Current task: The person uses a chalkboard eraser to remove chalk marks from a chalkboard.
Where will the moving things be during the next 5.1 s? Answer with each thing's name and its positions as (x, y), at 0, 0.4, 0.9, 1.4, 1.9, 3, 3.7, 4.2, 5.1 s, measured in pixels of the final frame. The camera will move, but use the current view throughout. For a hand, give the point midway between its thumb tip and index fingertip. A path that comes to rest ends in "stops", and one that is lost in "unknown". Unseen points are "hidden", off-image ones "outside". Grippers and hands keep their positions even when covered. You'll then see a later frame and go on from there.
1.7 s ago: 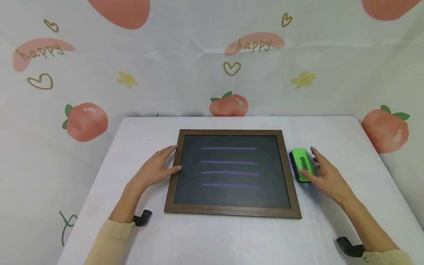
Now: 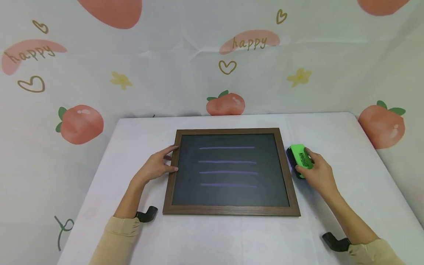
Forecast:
green chalkboard eraser: (301, 160) (298, 159) (288, 152) (279, 147) (272, 145) (265, 143) (260, 141) (256, 141) (248, 140)
right hand: (302, 158) (300, 155) (289, 150) (280, 146) (272, 142) (264, 141) (258, 140) (254, 139) (245, 139)

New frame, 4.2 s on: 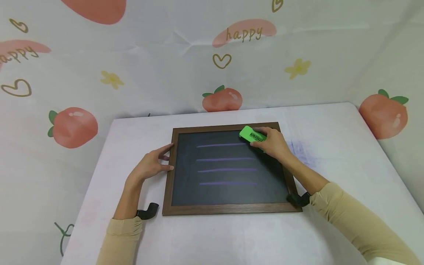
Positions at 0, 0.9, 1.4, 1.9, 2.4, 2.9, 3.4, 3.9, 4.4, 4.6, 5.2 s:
green chalkboard eraser: (254, 137) (246, 136) (244, 137) (238, 136) (233, 137) (225, 137) (222, 137) (215, 138) (209, 139) (207, 140) (202, 142)
right hand: (252, 135) (243, 135) (240, 135) (234, 136) (228, 136) (221, 136) (217, 136) (210, 137) (204, 139) (202, 140) (197, 142)

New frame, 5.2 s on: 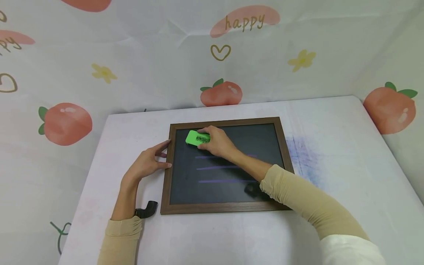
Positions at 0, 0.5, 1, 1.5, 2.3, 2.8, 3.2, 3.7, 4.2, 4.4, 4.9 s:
green chalkboard eraser: (200, 139) (202, 138) (211, 134) (217, 134) (235, 134) (247, 134) (254, 136) (257, 139) (256, 141) (255, 143) (253, 144)
right hand: (196, 139) (198, 138) (207, 135) (213, 134) (232, 132) (244, 133) (252, 133) (256, 137) (255, 140) stops

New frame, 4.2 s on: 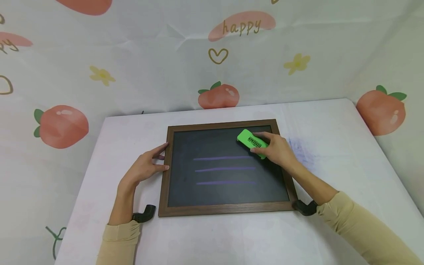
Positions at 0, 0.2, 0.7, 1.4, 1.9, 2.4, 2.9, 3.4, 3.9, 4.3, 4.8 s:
green chalkboard eraser: (253, 143) (252, 144) (250, 145) (241, 147) (236, 149) (225, 150) (217, 151) (206, 153) (201, 153) stops
right hand: (252, 142) (251, 143) (250, 143) (239, 146) (233, 147) (222, 149) (214, 151) (204, 152) (198, 154) stops

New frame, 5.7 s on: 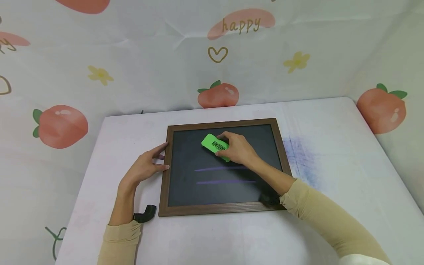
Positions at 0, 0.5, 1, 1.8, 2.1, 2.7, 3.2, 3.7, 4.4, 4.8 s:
green chalkboard eraser: (217, 147) (229, 147) (239, 148) (253, 144) (260, 143) (264, 144) (263, 149) (258, 154) stops
right hand: (214, 146) (226, 146) (237, 146) (253, 142) (260, 141) (264, 140) (263, 145) (259, 150) (257, 153) (257, 154)

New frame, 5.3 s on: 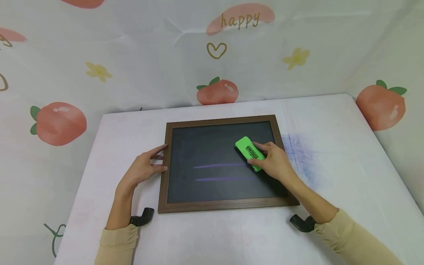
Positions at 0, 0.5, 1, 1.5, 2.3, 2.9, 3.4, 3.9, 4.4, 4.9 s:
green chalkboard eraser: (250, 153) (243, 155) (235, 156) (229, 157) (217, 158) (207, 158) (199, 161) (201, 162) (211, 157) (224, 154)
right hand: (251, 152) (242, 153) (234, 154) (227, 155) (215, 156) (205, 158) (197, 162) (199, 163) (210, 158) (223, 154)

